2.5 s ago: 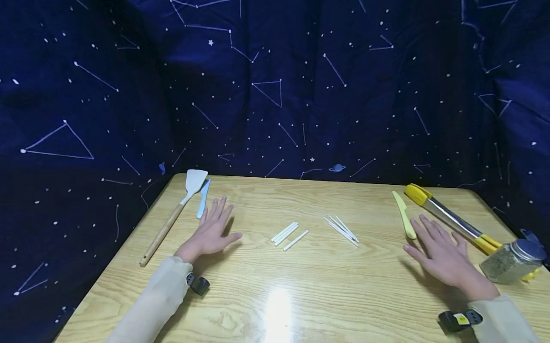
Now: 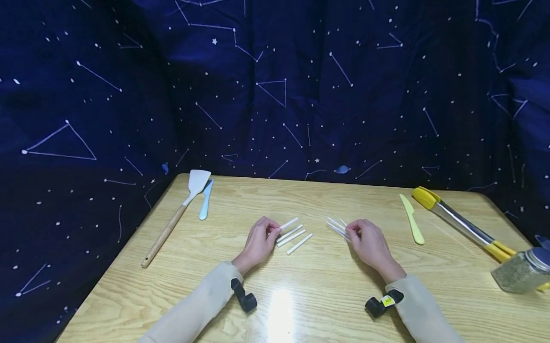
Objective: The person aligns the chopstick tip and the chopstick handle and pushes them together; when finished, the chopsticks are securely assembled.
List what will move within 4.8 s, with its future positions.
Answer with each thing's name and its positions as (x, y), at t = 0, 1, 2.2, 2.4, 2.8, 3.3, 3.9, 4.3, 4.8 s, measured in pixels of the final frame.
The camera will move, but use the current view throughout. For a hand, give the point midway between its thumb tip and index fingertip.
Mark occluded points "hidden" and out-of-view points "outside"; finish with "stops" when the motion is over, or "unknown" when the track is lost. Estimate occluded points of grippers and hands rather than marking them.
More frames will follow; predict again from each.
white chopstick handle: (286, 225) (299, 234) (301, 241) (303, 241) (303, 242) (308, 245) (313, 265) (317, 277) (315, 276)
white tapered chopstick tip: (339, 226) (347, 221) (342, 224) (343, 224) (340, 227) (340, 222) (334, 224) (324, 230) (321, 230)
left hand: (286, 229) (299, 237) (304, 243) (304, 243) (305, 244) (311, 250) (320, 251) (326, 260) (324, 259)
right hand: (353, 229) (348, 222) (342, 226) (343, 227) (341, 229) (339, 225) (333, 229) (326, 236) (328, 235)

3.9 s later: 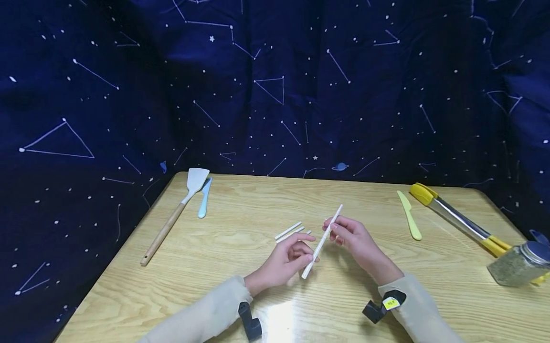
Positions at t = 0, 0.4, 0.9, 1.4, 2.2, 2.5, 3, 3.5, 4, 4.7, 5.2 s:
white chopstick handle: (312, 261) (316, 273) (313, 272) (296, 251) (254, 238) (251, 237) (248, 237) (236, 233) stops
white tapered chopstick tip: (333, 221) (322, 227) (319, 226) (296, 209) (257, 205) (254, 207) (252, 211) (239, 207) stops
white tapered chopstick tip: (345, 223) (345, 223) (345, 223) (345, 223) (345, 223) (345, 223) (345, 223) (345, 223) (349, 227) (353, 217) (365, 216)
left hand: (319, 248) (324, 256) (322, 256) (303, 236) (263, 225) (260, 228) (257, 230) (246, 224) (245, 221) (261, 223) (279, 233)
right hand: (331, 226) (325, 233) (326, 232) (352, 217) (358, 230) (360, 231) (363, 232) (363, 233) (365, 235) (362, 226) (358, 222)

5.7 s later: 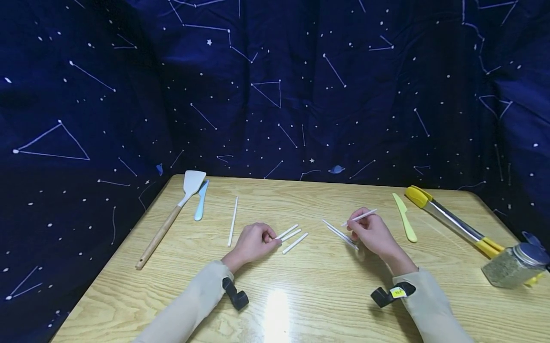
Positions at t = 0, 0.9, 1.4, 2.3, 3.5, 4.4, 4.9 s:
white chopstick handle: (285, 232) (292, 227) (297, 231) (303, 238) (303, 247) (306, 250) (311, 276)
white tapered chopstick tip: (359, 217) (357, 218) (354, 218) (344, 225) (345, 229) (340, 221) (327, 233)
left hand: (282, 240) (285, 233) (290, 236) (296, 242) (302, 253) (307, 251) (321, 259)
right hand: (354, 221) (352, 220) (348, 218) (340, 227) (341, 233) (344, 219) (331, 232)

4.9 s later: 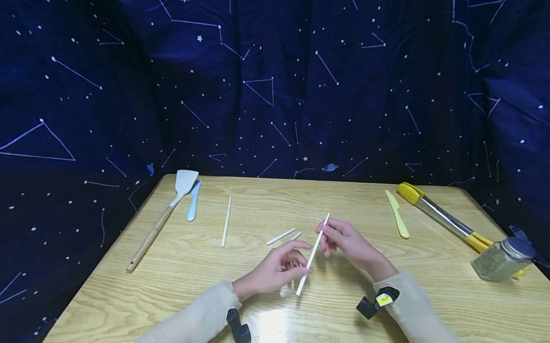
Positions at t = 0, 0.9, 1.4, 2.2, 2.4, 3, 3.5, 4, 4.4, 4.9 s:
white chopstick handle: (306, 274) (300, 278) (266, 244) (256, 243) (255, 243) (242, 238) (230, 236) stops
white tapered chopstick tip: (321, 232) (306, 231) (270, 206) (262, 215) (262, 216) (248, 212) (235, 210) stops
left hand: (315, 258) (308, 258) (275, 230) (264, 231) (265, 232) (251, 228) (239, 225) (236, 224) (238, 218) (254, 222)
right hand: (325, 231) (320, 237) (332, 232) (338, 231) (338, 231) (344, 236) (345, 238) (346, 241) (345, 242) (345, 235)

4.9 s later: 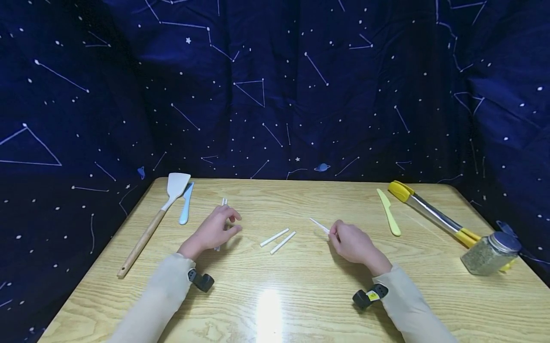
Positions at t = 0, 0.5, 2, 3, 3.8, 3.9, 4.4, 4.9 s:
white chopstick handle: (275, 237) (275, 237) (279, 230) (287, 236) (286, 242) (286, 243) (288, 245) (293, 253)
left hand: (247, 224) (264, 240) (273, 237) (279, 242) (282, 246) (282, 247) (285, 250) (291, 261)
right hand: (337, 234) (332, 235) (328, 223) (326, 225) (334, 229) (333, 230) (335, 231) (328, 228)

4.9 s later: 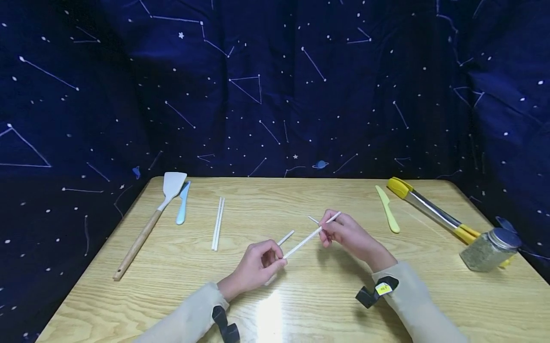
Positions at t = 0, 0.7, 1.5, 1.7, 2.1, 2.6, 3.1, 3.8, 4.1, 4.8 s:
white chopstick handle: (291, 252) (294, 282) (284, 268) (272, 253) (256, 243) (252, 247) (247, 245) (232, 240) (234, 235) (234, 235)
white tapered chopstick tip: (325, 225) (302, 236) (282, 225) (269, 212) (254, 204) (257, 217) (252, 216) (238, 211) stops
white tapered chopstick tip: (315, 221) (315, 221) (315, 221) (315, 221) (315, 221) (315, 221) (319, 225) (325, 216) (336, 217) (344, 227)
left hand: (290, 260) (304, 264) (291, 253) (279, 242) (263, 230) (261, 237) (256, 239) (242, 233) (246, 228) (263, 237)
right hand: (327, 227) (306, 236) (316, 226) (324, 221) (331, 221) (330, 223) (331, 228) (335, 223) (340, 223) (345, 226)

